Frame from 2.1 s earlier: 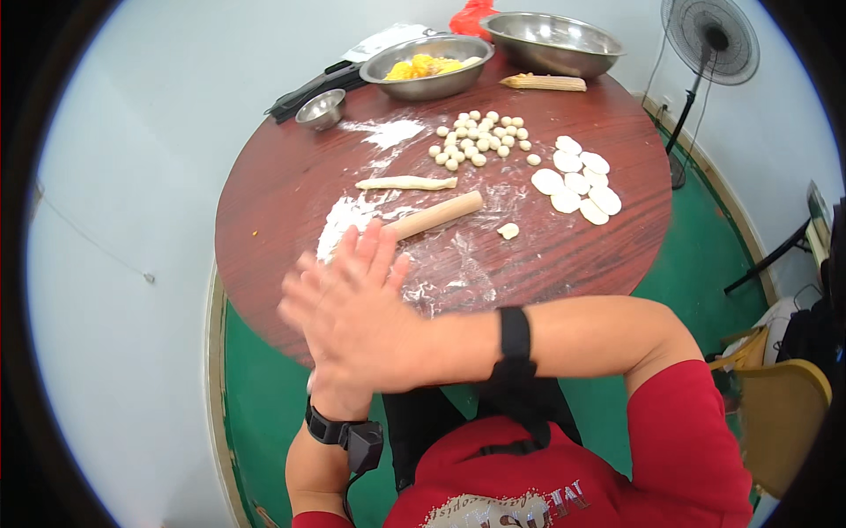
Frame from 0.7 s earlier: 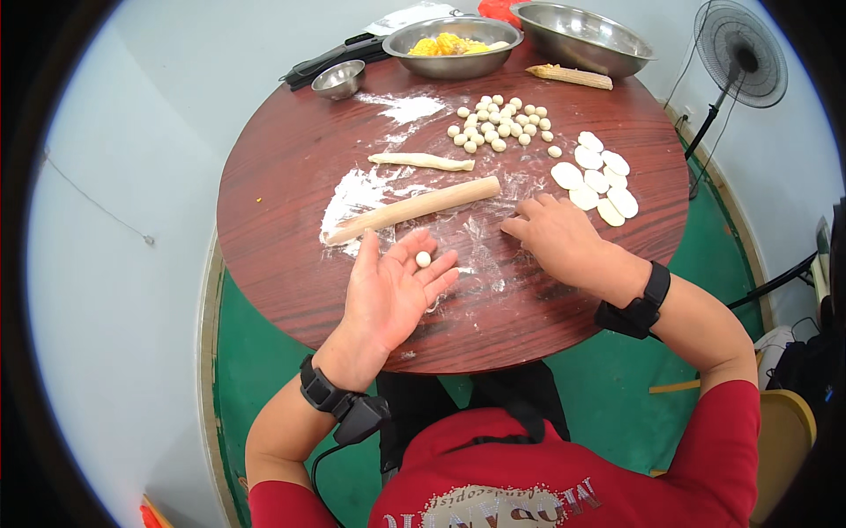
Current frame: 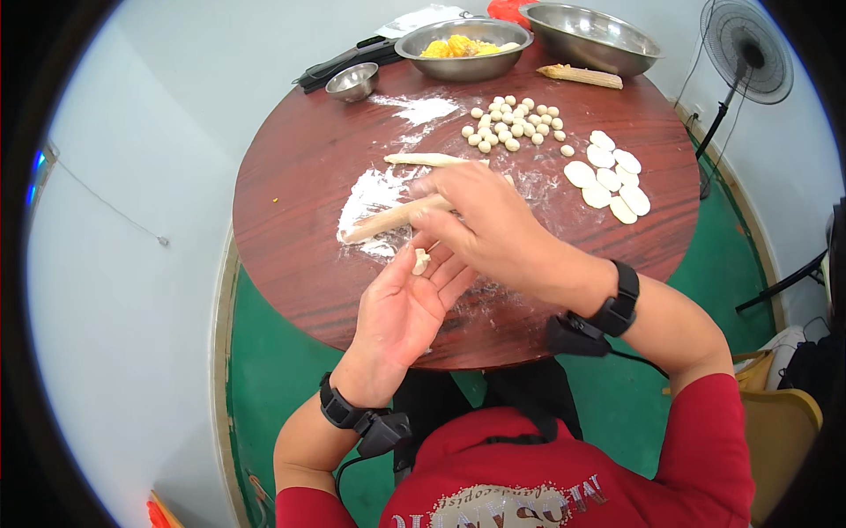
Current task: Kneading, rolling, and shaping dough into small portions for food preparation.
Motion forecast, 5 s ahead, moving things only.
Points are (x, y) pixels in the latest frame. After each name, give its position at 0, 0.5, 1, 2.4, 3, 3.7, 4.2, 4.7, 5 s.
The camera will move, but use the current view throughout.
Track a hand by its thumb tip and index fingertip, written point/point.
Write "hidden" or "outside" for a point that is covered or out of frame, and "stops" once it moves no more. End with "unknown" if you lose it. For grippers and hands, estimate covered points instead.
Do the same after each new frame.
small dough ball: (420, 261) hidden hidden hidden (459, 254) (463, 268) (466, 276) (488, 238) (488, 238)
left hand: (407, 241)/(443, 222) (370, 230)/(433, 202) (349, 237)/(408, 203) (386, 230)/(437, 197) (395, 233)/(470, 231) (392, 241)/(447, 212) (436, 243)/(479, 251) (463, 240)/(483, 241) (444, 248)/(471, 251)
right hand: (420, 237)/(424, 227) (337, 292)/(333, 215) (349, 330)/(337, 246) (375, 334)/(355, 254) (464, 233)/(453, 209) (408, 314)/(383, 236) (472, 174)/(474, 154) (517, 148)/(528, 144) (516, 146)/(528, 140)

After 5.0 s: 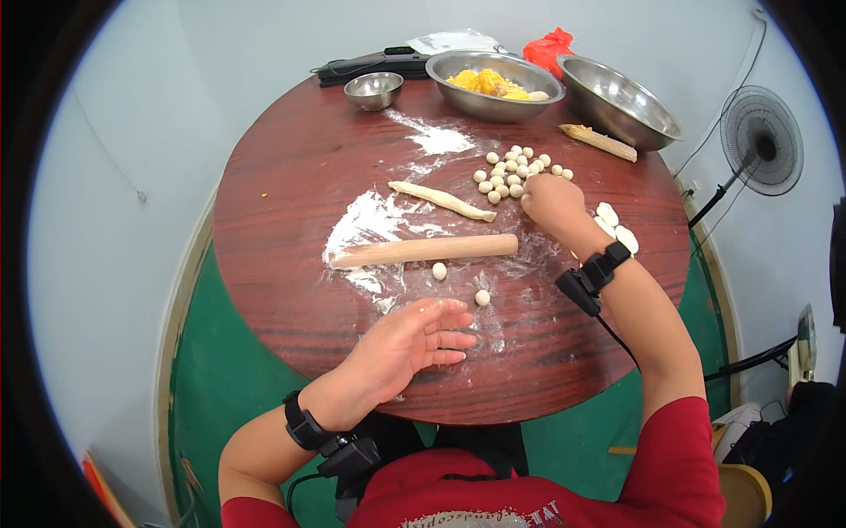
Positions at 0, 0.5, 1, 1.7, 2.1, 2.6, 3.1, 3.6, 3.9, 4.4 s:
round dough ball: hidden (499, 262) (522, 214) (544, 218) (556, 220) stops
small dough ball: hidden hidden hidden (487, 205) (466, 321) (510, 357) (509, 357) (504, 363) (512, 372) (474, 366)
left hand: (437, 301)/(461, 306) (453, 307)/(468, 304) (441, 304)/(455, 299) (432, 299)/(446, 297) (455, 310)/(464, 305) (495, 355)/(497, 347) (496, 350)/(499, 345) (488, 356)/(490, 353) (499, 369)/(500, 370) (482, 372)/(484, 369)
right hand: (521, 200)/(534, 197) (503, 254)/(504, 255) (527, 216)/(530, 213) (496, 209)/(494, 209) (473, 335)/(474, 312) (514, 374)/(523, 361) (515, 369)/(522, 356) (508, 371)/(517, 360) (516, 378)/(516, 368) (521, 366)/(512, 359)

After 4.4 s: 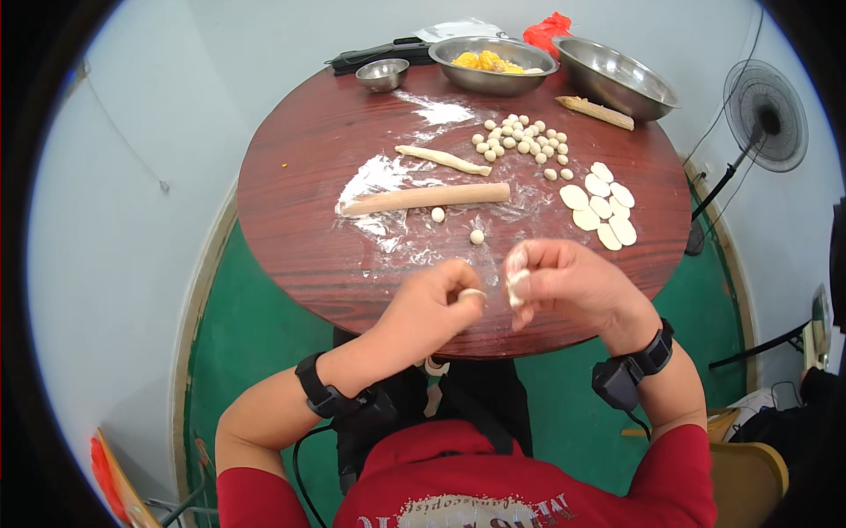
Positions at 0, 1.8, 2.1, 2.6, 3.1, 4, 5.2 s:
small dough ball: (471, 293) hidden hidden (445, 282) (438, 258) hidden hidden
small dough piece: (516, 286) (555, 250) stops
left hand: (478, 299)/(480, 297) (390, 243)/(460, 223) (336, 321)/(363, 238) (394, 243)/(459, 256) (440, 241)/(450, 237) (441, 213)/(478, 206) (454, 191)/(510, 198)
right hand: (510, 283)/(503, 279) (341, 362)/(330, 275) (374, 336)/(373, 254) (493, 235)/(498, 207) (555, 250)/(545, 238) (419, 200)/(428, 162) (422, 209)/(431, 151)

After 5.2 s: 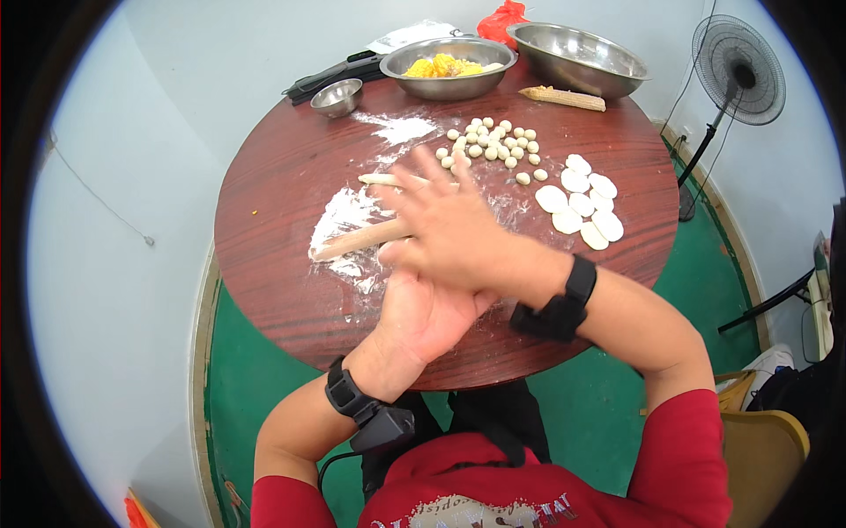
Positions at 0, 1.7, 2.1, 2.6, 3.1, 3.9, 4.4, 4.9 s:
small dough ball: hidden (454, 265) (466, 273) (469, 275) (454, 291) hidden hidden hidden
small dough piece: hidden hidden hidden hidden (488, 247) (506, 242) (518, 239) (518, 239)
left hand: (412, 225)/(475, 219) (443, 254)/(454, 250) (453, 268)/(461, 266) (458, 277)/(465, 278) (458, 287)/(463, 287) (418, 263)/(450, 255) (346, 255)/(423, 233) (320, 260)/(383, 225)
right hand: (383, 251)/(383, 184) (461, 267)/(458, 248) (467, 280)/(469, 265) (473, 282)/(477, 274) (487, 255)/(486, 255) (402, 241)/(404, 192) (335, 319)/(334, 238) (327, 385)/(312, 303)

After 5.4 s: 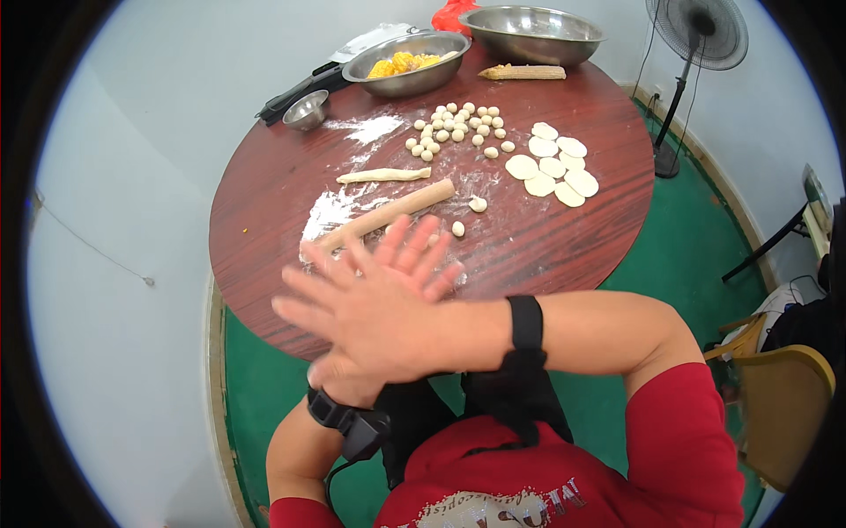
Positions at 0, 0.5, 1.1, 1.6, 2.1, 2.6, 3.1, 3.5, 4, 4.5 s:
small dough ball: hidden (426, 243) (427, 218) stops
small dough piece: (477, 203) (483, 202) (424, 244) hidden hidden hidden hidden hidden (471, 208) (469, 200)
left hand: (342, 248)/(403, 215) (373, 221)/(430, 223) (409, 223)/(451, 215) (332, 246)/(392, 205) (351, 239)/(413, 208) (358, 217)/(422, 189) (358, 214)/(428, 184) (398, 198)/(454, 177) (417, 194)/(476, 191) (463, 195)/(470, 195)
right hand: (320, 362)/(291, 286) (486, 210)/(488, 197) (436, 239)/(436, 238) (327, 338)/(314, 265) (306, 338)/(288, 254) (335, 267)/(330, 199) (365, 264)/(362, 200) (390, 243)/(390, 176) (447, 159)/(457, 130) (510, 137)/(520, 132)

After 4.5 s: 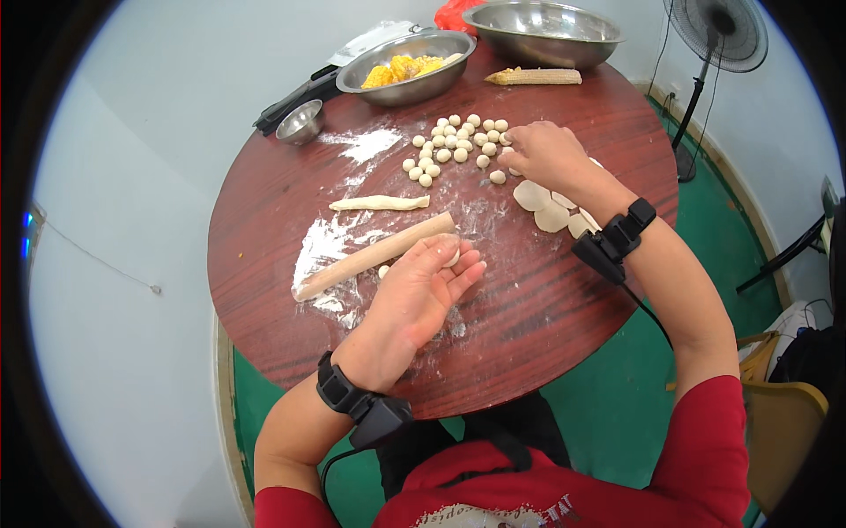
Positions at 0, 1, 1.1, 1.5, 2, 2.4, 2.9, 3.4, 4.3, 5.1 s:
round dough ball: hidden (464, 166) (449, 199) (429, 243) (454, 268) (475, 335) (464, 377) hidden hidden (485, 384)
left hand: (450, 239)/(458, 236) (444, 218)/(451, 208) (436, 216)/(443, 207) (416, 241)/(427, 237) (442, 273)/(455, 269) (460, 331)/(467, 330) (456, 376)/(462, 372) (462, 366)/(474, 350) (463, 374)/(466, 370) (476, 383)/(482, 382)
right hand: (506, 158)/(518, 150) (471, 166)/(476, 162) (455, 194)/(458, 191) (445, 243)/(442, 222) (460, 285)/(459, 271) (473, 349)/(474, 333) (469, 391)/(472, 375) (476, 382)/(483, 368) (472, 390)/(480, 376) (486, 400)/(489, 387)

